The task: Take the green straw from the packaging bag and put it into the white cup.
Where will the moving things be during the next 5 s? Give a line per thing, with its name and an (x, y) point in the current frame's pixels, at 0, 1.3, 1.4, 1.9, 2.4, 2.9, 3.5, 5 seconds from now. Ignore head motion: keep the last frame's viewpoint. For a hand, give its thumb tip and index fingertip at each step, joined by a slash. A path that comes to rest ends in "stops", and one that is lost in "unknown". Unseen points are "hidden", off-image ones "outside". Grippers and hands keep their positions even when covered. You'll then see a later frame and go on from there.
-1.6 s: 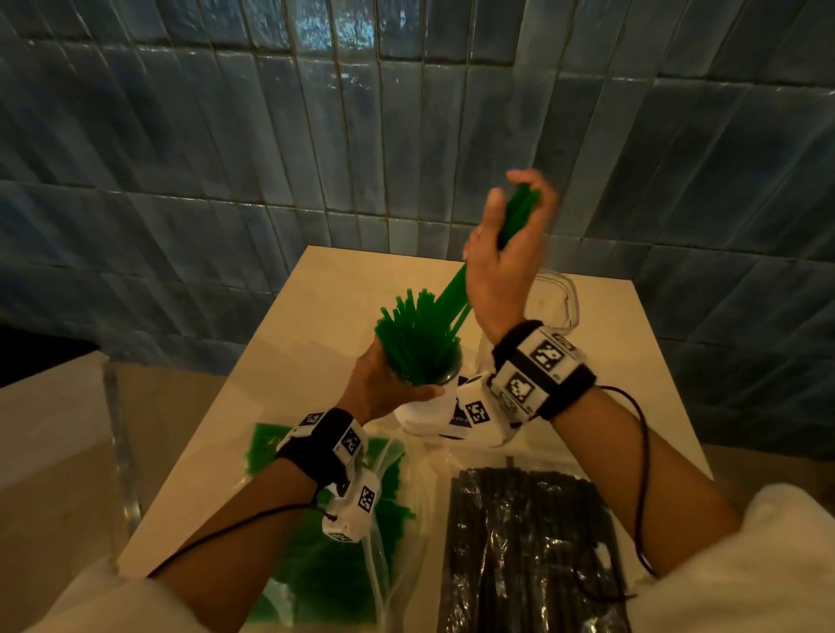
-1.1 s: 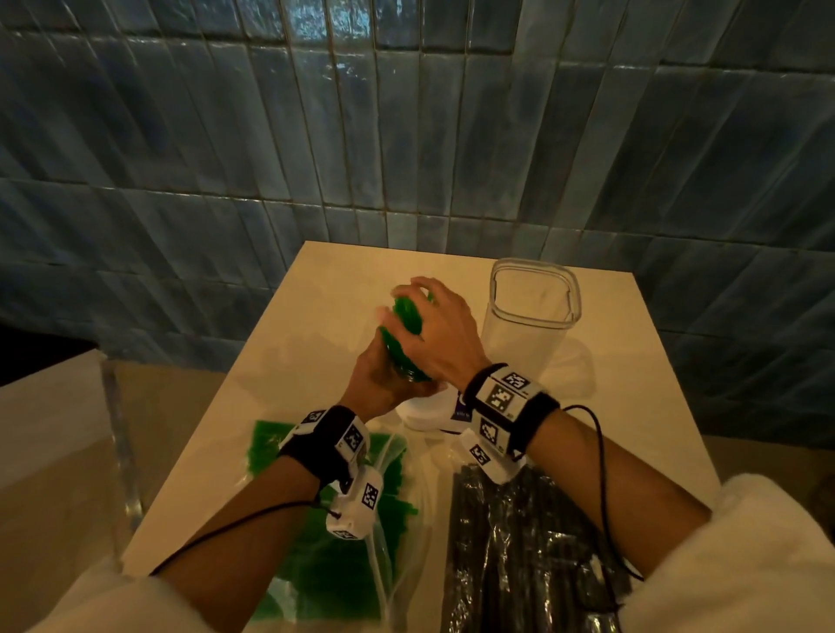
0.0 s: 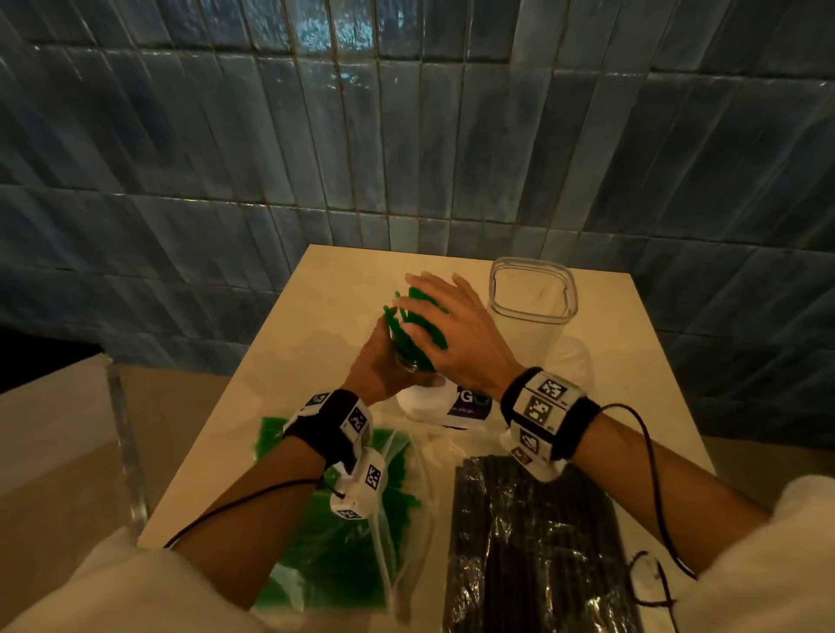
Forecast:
clear bag of green straws: (331, 522) (310, 519) (310, 521) (311, 516) stops
bunch of green straws: hidden hidden hidden (424, 483) (464, 447) (456, 406) (471, 305) (418, 323)
left hand: (443, 379)/(402, 316) (377, 490)/(374, 486) (376, 485)/(371, 487) (374, 479)/(370, 471) (455, 473)/(418, 391) (449, 428)/(447, 458) (459, 380)/(371, 321) (458, 371)/(390, 317)
right hand: (406, 324)/(396, 299) (388, 509)/(389, 474) (394, 508)/(397, 483) (467, 474)/(471, 470) (537, 455)/(523, 428) (428, 381)/(454, 331) (517, 202)/(502, 218) (408, 309)/(403, 273)

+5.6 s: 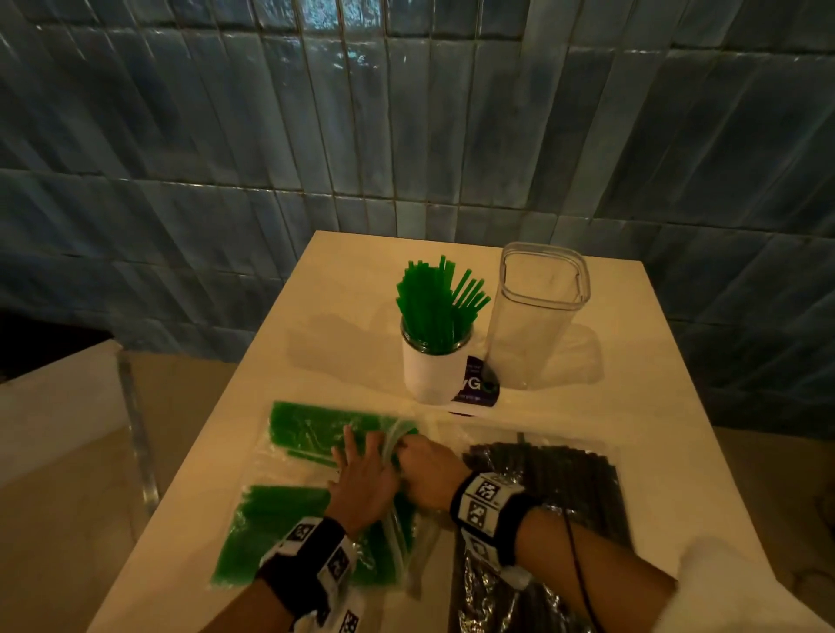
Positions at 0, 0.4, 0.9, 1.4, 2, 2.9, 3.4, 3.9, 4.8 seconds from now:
clear bag of green straws: (320, 496) (323, 499) (326, 496) (329, 495) (331, 494) (340, 487) stops
bunch of green straws: hidden hidden hidden (411, 448) (443, 474) (487, 437) (482, 430) (501, 399) (474, 253)
left hand: (395, 456)/(384, 430) (397, 446)/(396, 421) (404, 446)/(396, 424) (400, 447)/(397, 427) (394, 442)/(394, 427) (466, 444)/(456, 446) (508, 423)/(508, 431) (496, 433)/(482, 409) (457, 362)/(415, 308)
right hand: (392, 477)/(392, 459) (391, 475)/(391, 457) (401, 477)/(403, 473) (403, 488)/(413, 492) (518, 489)/(510, 467) (484, 429)/(478, 381) (535, 359)/(516, 439) (555, 316)/(522, 359) (496, 131)/(489, 178)

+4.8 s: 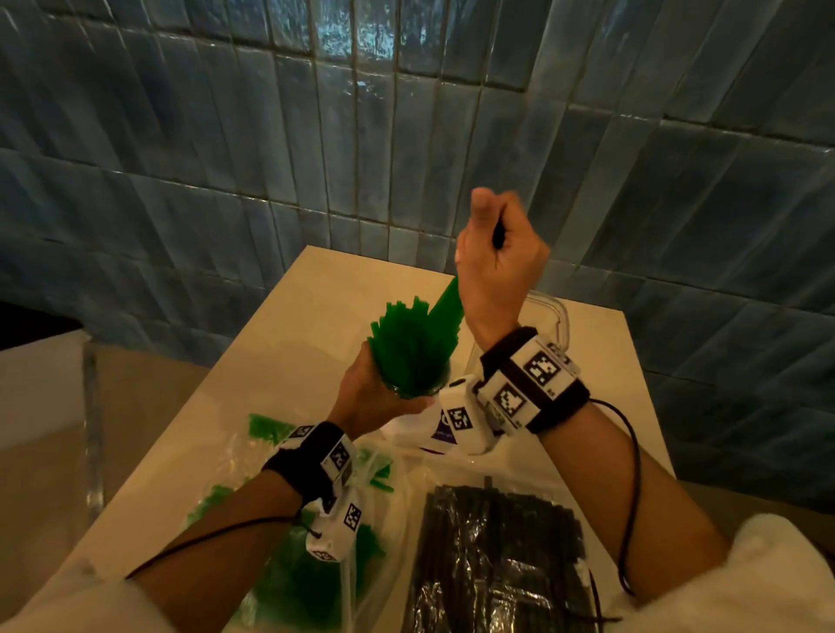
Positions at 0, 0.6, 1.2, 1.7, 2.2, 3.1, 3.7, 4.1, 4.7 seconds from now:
clear bag of green straws: (300, 532) (300, 532) (300, 532) (272, 526) (277, 533) (279, 538) (276, 520) (288, 517) (288, 517)
bunch of green straws: (453, 300) (393, 336) (402, 340) hidden hidden hidden hidden hidden hidden
bunch of green straws: hidden hidden hidden hidden hidden (357, 509) (398, 512) (476, 485) (434, 482)
left hand: (431, 399)/(394, 339) (426, 403)/(398, 348) (436, 412)/(383, 347) (339, 510)/(326, 480) (365, 499)/(365, 461) (360, 503)/(361, 466) (344, 481)/(338, 463) (398, 503)/(332, 406) (403, 489)/(400, 480)
right hand: (484, 185)/(475, 228) (354, 346)/(379, 293) (374, 342)/(387, 297) (372, 523)/(365, 522) (353, 508)/(359, 448) (365, 535)/(373, 507) (432, 537)/(456, 528) (506, 529)/(519, 507) (466, 451)/(449, 450)

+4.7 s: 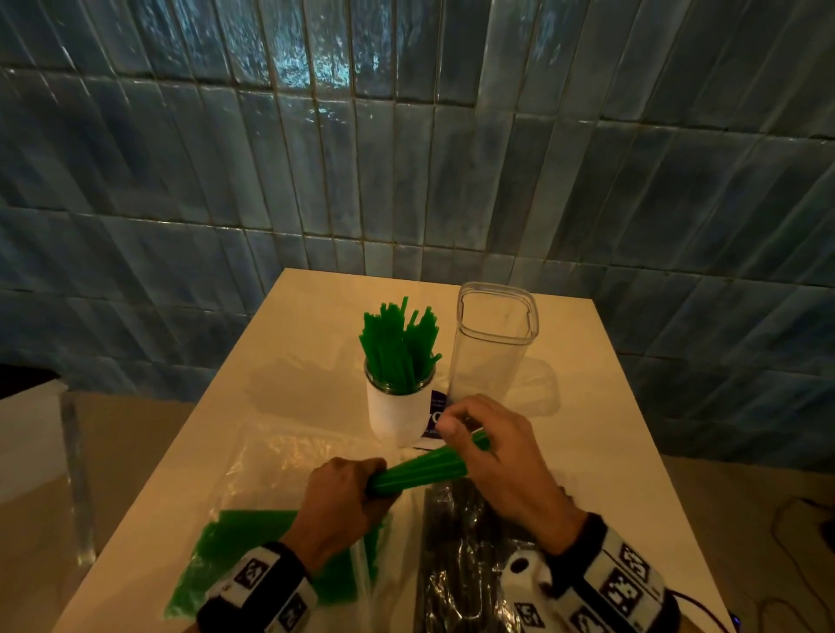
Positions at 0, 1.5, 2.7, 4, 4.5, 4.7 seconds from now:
white cup: (398, 410) (400, 411) (402, 410) (387, 402) (376, 393) (375, 393)
bunch of green straws: (428, 467) (536, 367) (411, 312) hidden hidden hidden
left hand: (400, 482)/(398, 475) (422, 443)/(399, 394) (421, 389)/(376, 338) (403, 383)/(359, 334) (389, 376)/(350, 330) (390, 375)/(352, 331)
right hand: (449, 424)/(437, 432) (504, 349)/(484, 363) (380, 312)/(385, 318) (424, 325)/(419, 308) (414, 442)/(424, 410) (410, 441)/(422, 426)

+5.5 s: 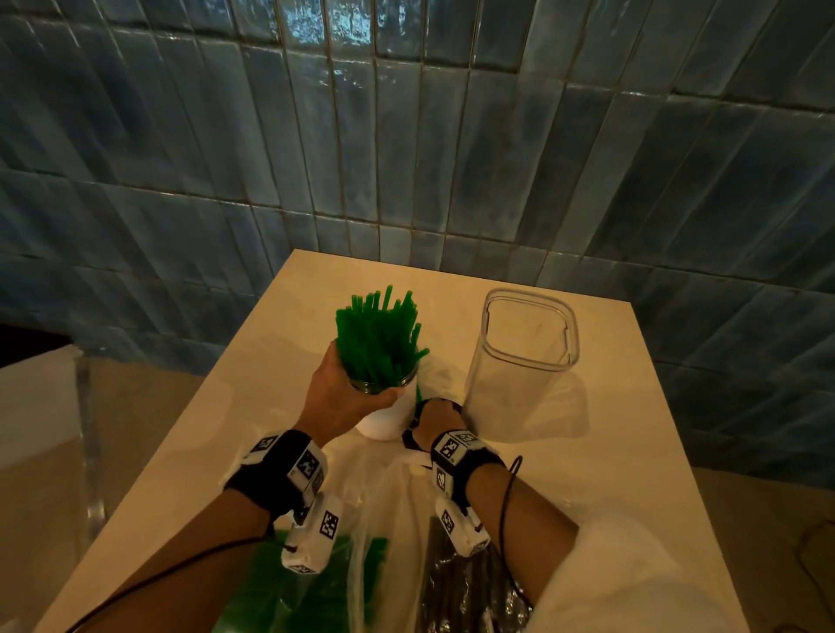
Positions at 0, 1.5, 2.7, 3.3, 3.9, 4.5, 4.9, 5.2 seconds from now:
white cup: (384, 409) (390, 425) (396, 414) stops
clear bag of green straws: (300, 548) (300, 548) (271, 561) (273, 563) (277, 557) (277, 563) stops
bunch of green straws: hidden hidden hidden hidden (363, 533) (481, 504) (445, 507) (444, 496)
left hand: (398, 391)/(361, 340) (413, 409)/(377, 347) (344, 567)/(332, 556) (345, 554)/(337, 523) (350, 535)/(340, 502) (392, 586)/(358, 517) (411, 506)/(395, 491) (410, 505)/(390, 477)
right hand: (408, 428)/(425, 413) (400, 307)/(413, 256) (364, 553)/(372, 543) (360, 554)/(370, 524) (359, 547)/(402, 539) (519, 538)/(552, 494) (449, 556)/(466, 496) (447, 534)/(450, 478)

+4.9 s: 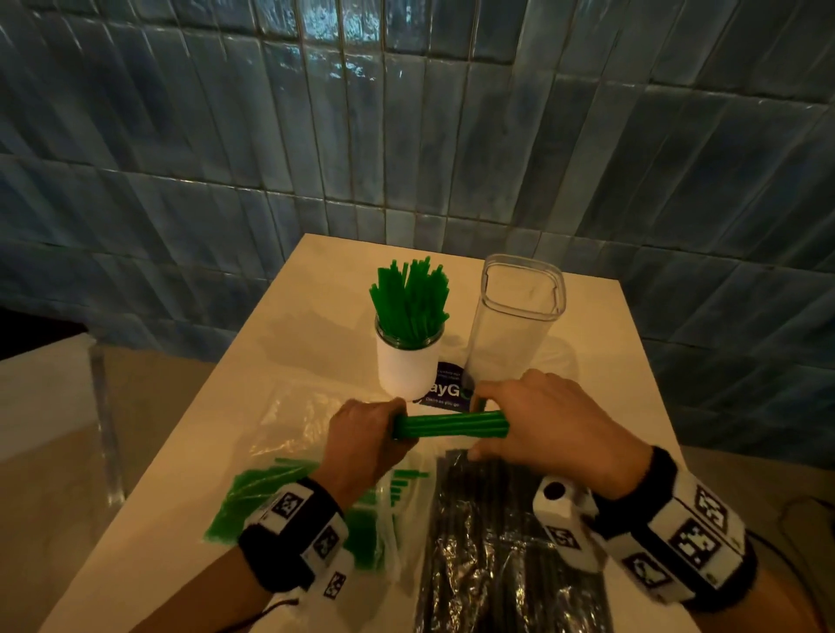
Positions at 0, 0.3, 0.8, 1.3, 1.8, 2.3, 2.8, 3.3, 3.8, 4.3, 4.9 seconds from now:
bunch of green straws: (451, 426) (451, 415) (471, 378) (492, 342) (474, 278) (458, 236) (423, 269) (414, 298) (394, 302) hidden hidden
left hand: (422, 433)/(408, 422) (421, 433)/(404, 407) (446, 405)/(444, 416) (460, 378)/(450, 376) (435, 374)/(364, 316) (435, 353)/(391, 304) (436, 351)/(389, 303) (437, 351)/(390, 306) (436, 352)/(394, 310) (436, 363)/(375, 301) (381, 506)/(361, 480)
right hand: (457, 448)/(469, 408) (455, 432)/(456, 395) (495, 319)/(478, 333) (510, 272)/(539, 257) (515, 200)/(525, 186) (455, 184)/(461, 181) (412, 223)/(410, 225) (409, 249)/(405, 227) (393, 272)/(380, 272) (418, 278)/(414, 252) (373, 503)/(388, 482)

